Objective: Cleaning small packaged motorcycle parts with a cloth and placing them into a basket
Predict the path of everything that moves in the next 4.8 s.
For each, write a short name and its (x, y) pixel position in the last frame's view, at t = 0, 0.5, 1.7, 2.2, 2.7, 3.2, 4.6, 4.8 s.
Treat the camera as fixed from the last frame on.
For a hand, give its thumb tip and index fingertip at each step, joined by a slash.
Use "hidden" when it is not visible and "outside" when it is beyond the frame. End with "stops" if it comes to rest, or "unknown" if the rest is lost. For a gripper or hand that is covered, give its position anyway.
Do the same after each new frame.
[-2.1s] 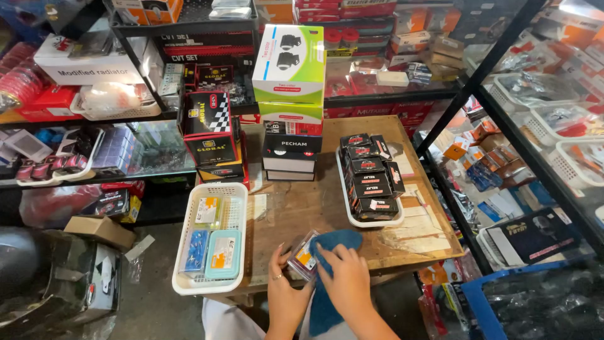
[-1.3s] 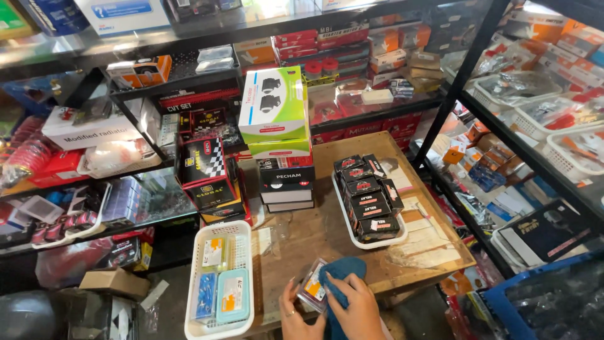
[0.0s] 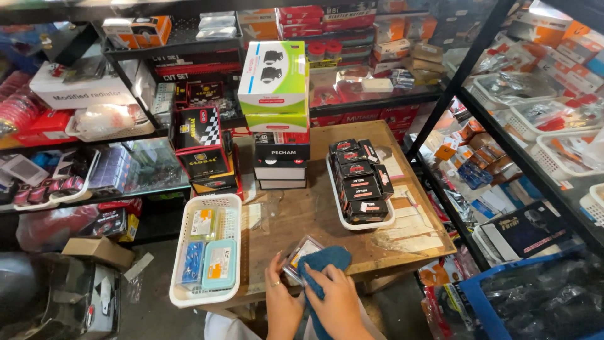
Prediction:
right hand: (306, 287)/(306, 269) (308, 285)/(308, 269) (309, 270)/(309, 252) (300, 285)/(297, 265) (312, 269)/(312, 251) (317, 264)/(318, 253) (302, 289)/(301, 275) (301, 290)/(301, 276)

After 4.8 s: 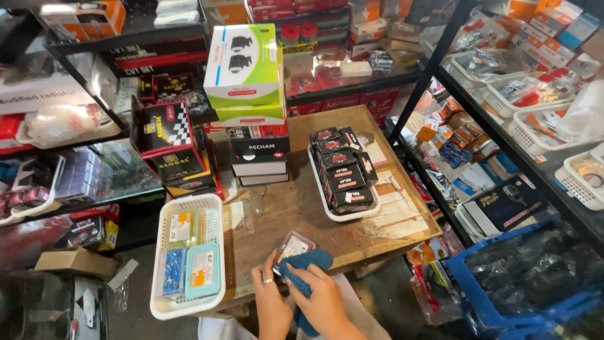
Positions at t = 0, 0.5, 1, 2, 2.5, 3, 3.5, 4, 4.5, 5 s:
small clear plastic case with dark red contents: (293, 252) (292, 251) (288, 258) (292, 252) (292, 255) (288, 259) (285, 260) (288, 256) (284, 263) (283, 266)
blue cleaning cloth: (304, 272) (305, 270) (316, 266) (307, 272) (311, 273) (313, 279) (315, 266) (304, 262) (310, 255) (306, 249)
left hand: (290, 288)/(275, 253) (285, 288)/(255, 253) (298, 284)/(252, 253) (282, 288)/(272, 273) (294, 285)/(271, 271) (300, 285)/(270, 272) (297, 284)/(270, 272) (294, 287)/(272, 270) stops
right hand: (291, 287)/(290, 272) (291, 285)/(289, 271) (302, 259)/(301, 247) (292, 288)/(288, 273) (297, 287)/(292, 268) (301, 266)/(302, 249) (292, 276)/(290, 253) (289, 281)/(284, 257) (292, 259)/(288, 241) (292, 275)/(284, 247)

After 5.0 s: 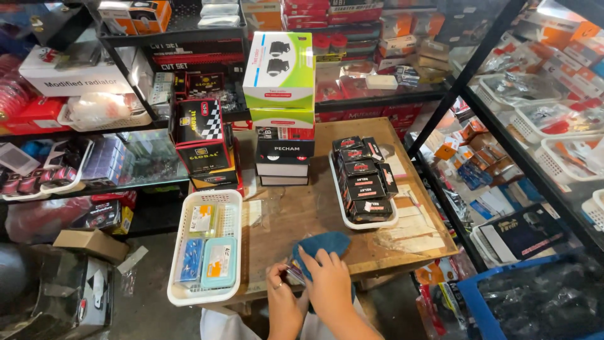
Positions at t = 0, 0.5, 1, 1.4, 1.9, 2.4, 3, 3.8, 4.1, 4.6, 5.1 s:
small clear plastic case with dark red contents: (296, 267) (293, 272) (295, 272) (296, 267) (302, 263) (300, 254) (303, 256) (296, 265) (297, 265) (298, 261) (299, 260)
blue cleaning cloth: (322, 253) (318, 254) (318, 261) (320, 260) (332, 261) (317, 262) (320, 270) (325, 262) (327, 262) (322, 265) (331, 264)
left hand: (310, 285)/(286, 267) (307, 289)/(280, 265) (307, 291)/(278, 264) (306, 290)/(279, 265) (309, 289)/(277, 265) (297, 286)/(279, 259) (304, 289)/(279, 263) (309, 288)/(277, 267) stops
right hand: (306, 277)/(301, 248) (301, 275)/(298, 253) (304, 276)/(300, 254) (306, 275)/(302, 258) (321, 257)/(321, 242) (303, 288)/(299, 264) (305, 292)/(302, 268) (312, 281)/(311, 255) (313, 272)/(312, 250) (307, 283)/(306, 267) (318, 267)/(317, 253)

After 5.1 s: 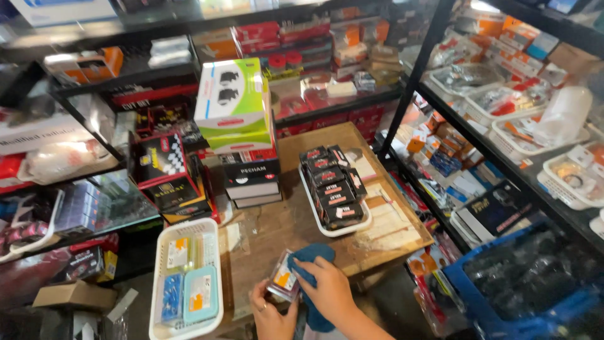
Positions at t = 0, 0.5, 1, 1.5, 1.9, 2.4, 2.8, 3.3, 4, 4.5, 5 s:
small clear plastic case with dark red contents: (284, 275) (283, 275) (286, 274) (283, 285) (291, 278) (289, 280) (287, 280) (283, 287) (288, 276) (294, 285) (301, 279)
blue cleaning cloth: (312, 274) (312, 278) (320, 303) (296, 302) (313, 294) (312, 304) (314, 317) (306, 289) (338, 301) stops
left hand: (297, 298)/(262, 282) (297, 299)/(262, 282) (297, 299)/(267, 279) (294, 302)/(270, 283) (300, 304)/(266, 286) (301, 302)/(264, 286) (298, 303)/(264, 287) (297, 305)/(263, 287) (298, 299)/(256, 283) (297, 336)/(298, 272) (307, 303)/(309, 267)
right hand: (300, 279)/(298, 265) (299, 279)/(297, 262) (299, 281)/(300, 278) (289, 292)/(286, 266) (303, 264)/(301, 242) (303, 264)/(305, 243) (308, 280)/(305, 263) (290, 274)/(284, 247) (328, 322)/(321, 293) (328, 323)/(325, 300) (325, 321)/(322, 301)

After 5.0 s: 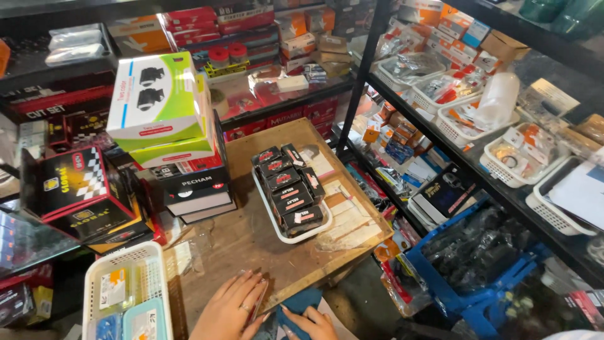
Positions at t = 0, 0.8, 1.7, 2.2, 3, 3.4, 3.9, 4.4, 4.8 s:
small clear plastic case with dark red contents: (257, 295) (219, 327) (220, 300) (226, 315) (224, 323) (234, 330) (272, 332) (234, 334) outside
blue cleaning cloth: (298, 310) (237, 301) (252, 305) (245, 303) (259, 314) (256, 314) (279, 307) (260, 314) (263, 321)
left hand: (265, 319)/(264, 280) (231, 329)/(212, 305) (225, 309)/(201, 280) (237, 321)/(219, 293) (232, 333)/(206, 298) (228, 306)/(234, 304) (252, 307)/(244, 308) (256, 339)/(224, 308) (248, 335)/(236, 310)
right hand: (288, 332)/(283, 312) (227, 307)/(223, 298) (242, 324)/(239, 309) (237, 316)/(232, 299) (247, 326)/(274, 335) (248, 331)/(252, 320) (296, 307)/(284, 298) (264, 332)/(250, 313) (266, 324)/(263, 320)

